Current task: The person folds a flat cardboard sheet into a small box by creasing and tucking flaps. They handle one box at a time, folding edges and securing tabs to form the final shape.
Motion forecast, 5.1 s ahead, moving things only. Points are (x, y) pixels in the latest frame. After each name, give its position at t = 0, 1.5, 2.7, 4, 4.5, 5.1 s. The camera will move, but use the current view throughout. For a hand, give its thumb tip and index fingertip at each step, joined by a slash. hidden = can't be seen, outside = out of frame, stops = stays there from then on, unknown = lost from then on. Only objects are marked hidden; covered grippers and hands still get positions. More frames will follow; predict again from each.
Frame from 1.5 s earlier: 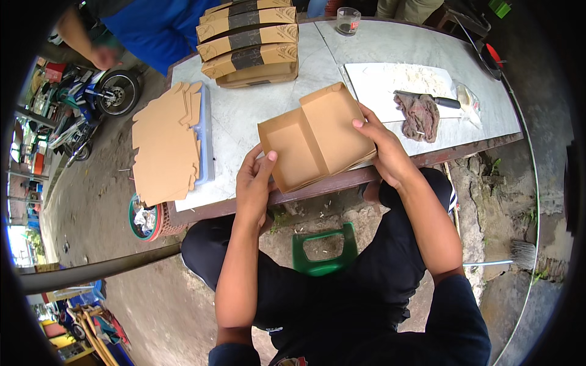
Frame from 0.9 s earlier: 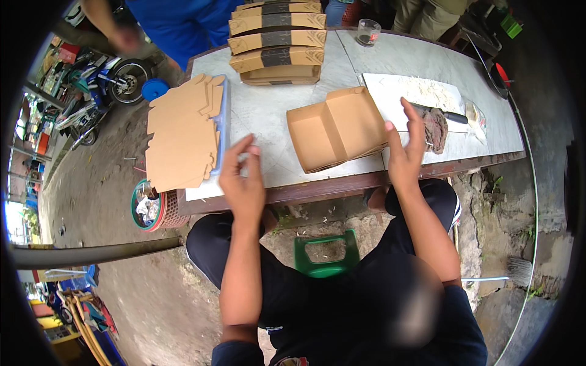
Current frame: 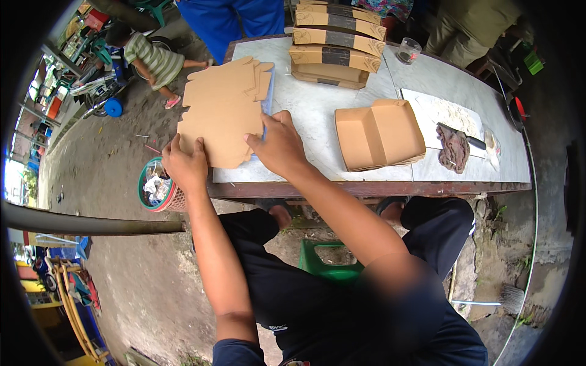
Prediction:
nested stack of open cardboard boxes: (379, 135) (375, 133) (401, 103) stops
die-cut cardboard box sheet: (221, 116) (314, 175) (335, 160) (332, 143) (336, 153) (331, 150)
left hand: (197, 139)/(176, 134) (267, 211)/(264, 185) (306, 193)/(285, 176) (335, 173)/(346, 157) (302, 194)/(309, 170) (315, 187)/(319, 166)
right hand: (247, 139)/(264, 116) (395, 138)/(403, 121) (375, 172)/(377, 164) (347, 204)/(355, 162) (362, 175)/(371, 143) (356, 184)/(361, 153)

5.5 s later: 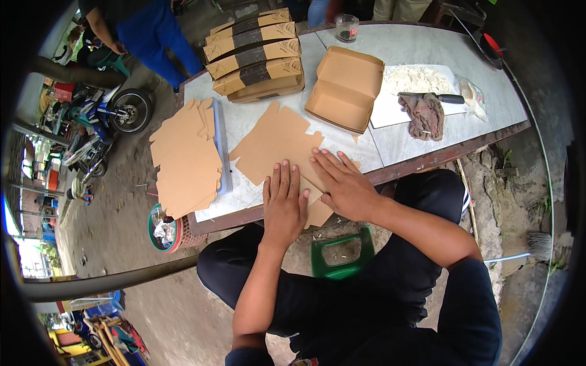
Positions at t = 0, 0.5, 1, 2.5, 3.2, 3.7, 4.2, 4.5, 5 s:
die-cut cardboard box sheet: (287, 163) (285, 160) (290, 154) (288, 150) (291, 159) (290, 163) (288, 159) (293, 160) (287, 152)
left hand: (307, 192)/(294, 165) (314, 189)/(291, 163) (337, 192)/(323, 164) (334, 183)/(320, 153) (298, 228)/(315, 193) (303, 229)/(308, 198) (310, 215)/(314, 149) (304, 217)/(287, 152) (318, 190)/(281, 160)
right hand: (323, 197)/(314, 159) (324, 206)/(316, 163) (351, 180)/(356, 155) (361, 195)/(343, 178) (336, 206)/(326, 193) (336, 208)/(328, 197) (338, 205)/(327, 192) (345, 189)/(334, 179) (330, 171)/(322, 156)

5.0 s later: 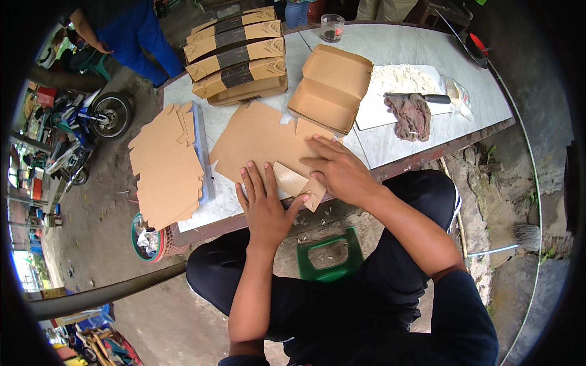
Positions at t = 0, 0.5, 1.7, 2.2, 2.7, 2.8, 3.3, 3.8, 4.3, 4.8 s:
die-cut cardboard box sheet: (271, 156) (274, 165) (272, 170) (271, 169) (271, 171) (270, 172) (283, 177) (286, 175) (291, 174) (291, 178)
left hand: (304, 194)/(265, 164) (275, 194)/(250, 180) (271, 207)/(259, 191) (253, 210)/(247, 189) (250, 206)/(241, 184) (246, 203)/(240, 184) (269, 201)/(270, 182) (278, 191)/(263, 166) (264, 193)/(237, 177) (245, 189)/(229, 175)
right hand: (316, 174)/(307, 159) (323, 162)/(328, 144) (311, 159)/(293, 142) (314, 168)/(286, 152) (311, 172)/(284, 149) (310, 173)/(284, 150) (326, 180)/(298, 156) (323, 183)/(299, 157) (295, 152)/(302, 128) (303, 148)/(299, 130)

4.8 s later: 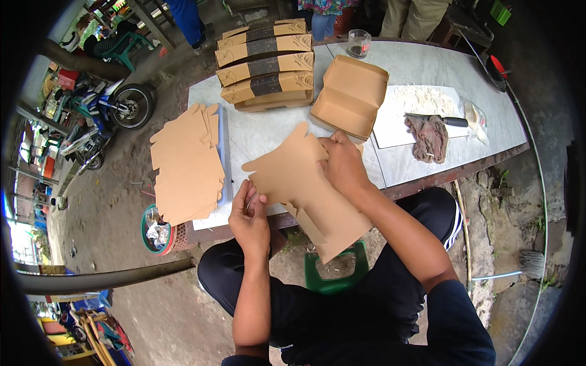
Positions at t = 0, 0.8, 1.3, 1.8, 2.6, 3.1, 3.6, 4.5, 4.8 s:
die-cut cardboard box sheet: (308, 189) (309, 192) (308, 191) (308, 204) (313, 205) (313, 209) (311, 206) (328, 114) (299, 97)
left hand: (263, 196)/(248, 181) (296, 190)/(275, 172) (275, 180)/(262, 171) (262, 179)/(241, 174) (280, 178)/(264, 163) (296, 183)/(270, 166) (273, 188)/(246, 174) (299, 195)/(258, 155) (270, 168)/(254, 147)
right hand: (322, 161)/(319, 143) (311, 185)/(310, 154) (304, 174)/(305, 152) (310, 161)/(316, 142) (312, 164)/(313, 135) (312, 164)/(299, 143) (321, 169)/(319, 140) (400, 93)/(398, 73) (373, 113)/(362, 87)

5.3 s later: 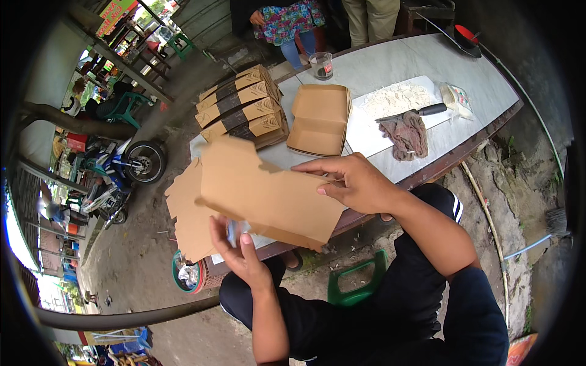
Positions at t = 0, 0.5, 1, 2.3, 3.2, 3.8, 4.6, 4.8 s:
die-cut cardboard box sheet: (267, 196) (304, 210) (308, 217) (291, 222) (295, 220) (297, 218) (295, 217) (292, 217)
left hand: (247, 235)/(210, 220) (325, 227)/(298, 196) (344, 224)/(302, 194) (304, 190)/(301, 182) (324, 188)/(303, 170) (335, 191)/(303, 166) (316, 174)/(301, 159) (309, 202)/(301, 178)
right hand: (321, 190)/(300, 164) (314, 187)/(312, 155) (340, 199)/(330, 163) (334, 240)/(318, 195) (343, 257)/(329, 218) (341, 257)/(341, 214) (338, 240)/(333, 208) (333, 225)/(329, 195)

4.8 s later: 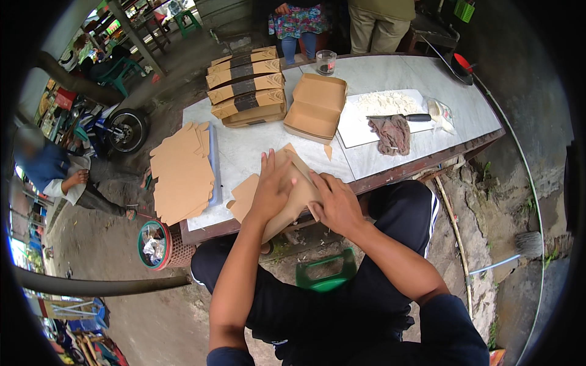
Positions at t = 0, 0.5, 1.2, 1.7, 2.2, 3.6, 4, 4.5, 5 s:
die-cut cardboard box sheet: (277, 192) (297, 193) (284, 194) (281, 203) (277, 202) (282, 201) (279, 200) (277, 195) (296, 201)
left hand: (295, 180)/(291, 156) (317, 217)/(299, 183) (307, 204)/(302, 183) (257, 174)/(264, 173) (293, 190)/(278, 166) (299, 169)/(285, 152) (293, 167)/(275, 151) (261, 187)/(248, 174) (276, 214)/(254, 187)
right hand: (315, 204)/(316, 174) (337, 188)/(337, 181) (324, 212)/(313, 185) (306, 239)/(289, 213) (294, 245)/(288, 217) (327, 261)/(325, 233) (325, 235)/(317, 215) (332, 199)/(329, 196) (341, 195)/(340, 169)

